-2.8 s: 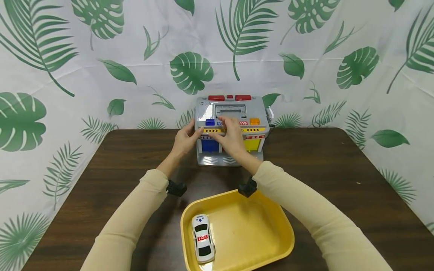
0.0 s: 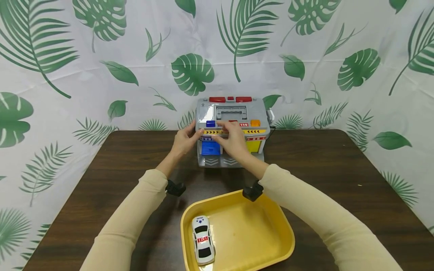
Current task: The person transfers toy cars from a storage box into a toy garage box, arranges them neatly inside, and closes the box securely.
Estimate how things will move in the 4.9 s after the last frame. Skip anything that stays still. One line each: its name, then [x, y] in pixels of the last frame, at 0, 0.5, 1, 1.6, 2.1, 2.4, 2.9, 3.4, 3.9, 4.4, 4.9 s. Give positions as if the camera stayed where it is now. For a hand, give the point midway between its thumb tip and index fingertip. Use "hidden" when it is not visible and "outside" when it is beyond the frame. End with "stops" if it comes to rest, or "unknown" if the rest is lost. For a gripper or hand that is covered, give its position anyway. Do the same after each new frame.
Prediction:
white toy police car: [203, 239] [203, 239] [203, 239] [203, 239] [203, 238] [202, 239] [202, 239] [202, 240] [203, 242] [209, 230] [228, 168]
right hand: [216, 130] [218, 168] [215, 215] [210, 231] [208, 232] [208, 233] [206, 233] [205, 237] [206, 237] [212, 222] [233, 166]

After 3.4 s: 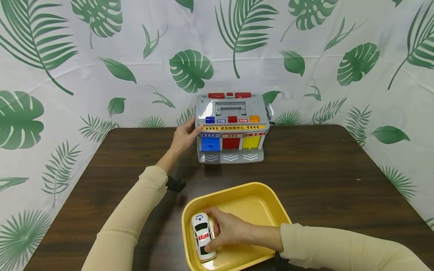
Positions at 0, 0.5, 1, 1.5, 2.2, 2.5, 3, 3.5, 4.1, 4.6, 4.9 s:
white toy police car: [203, 236] [204, 238] [210, 227] [228, 166] [223, 157] [218, 157] [214, 159] stops
right hand: [206, 233] [207, 234] [212, 219] [233, 163] [228, 156] [223, 154] [218, 154] stops

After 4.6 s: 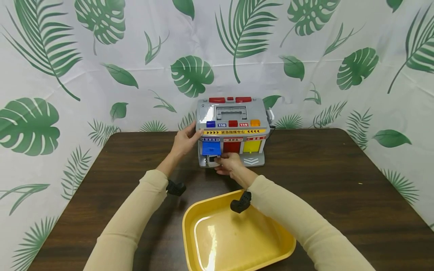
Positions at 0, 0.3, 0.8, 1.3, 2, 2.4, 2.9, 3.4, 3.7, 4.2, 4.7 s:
right hand: [219, 158] [219, 157] [220, 156] [219, 156] [221, 152] [221, 150] [222, 145] [222, 149] [225, 151] [233, 151] [233, 150]

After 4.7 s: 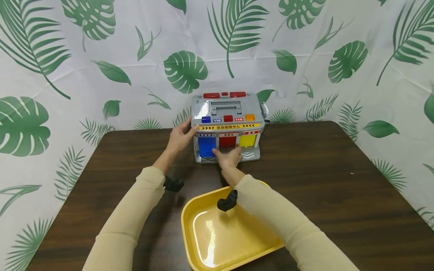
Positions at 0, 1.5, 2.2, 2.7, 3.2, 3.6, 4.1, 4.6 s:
yellow plastic tray: [234, 226] [232, 223] [230, 220] stops
right hand: [229, 145] [227, 144] [227, 144] [227, 143] [228, 143] [228, 143] [231, 142] [247, 144]

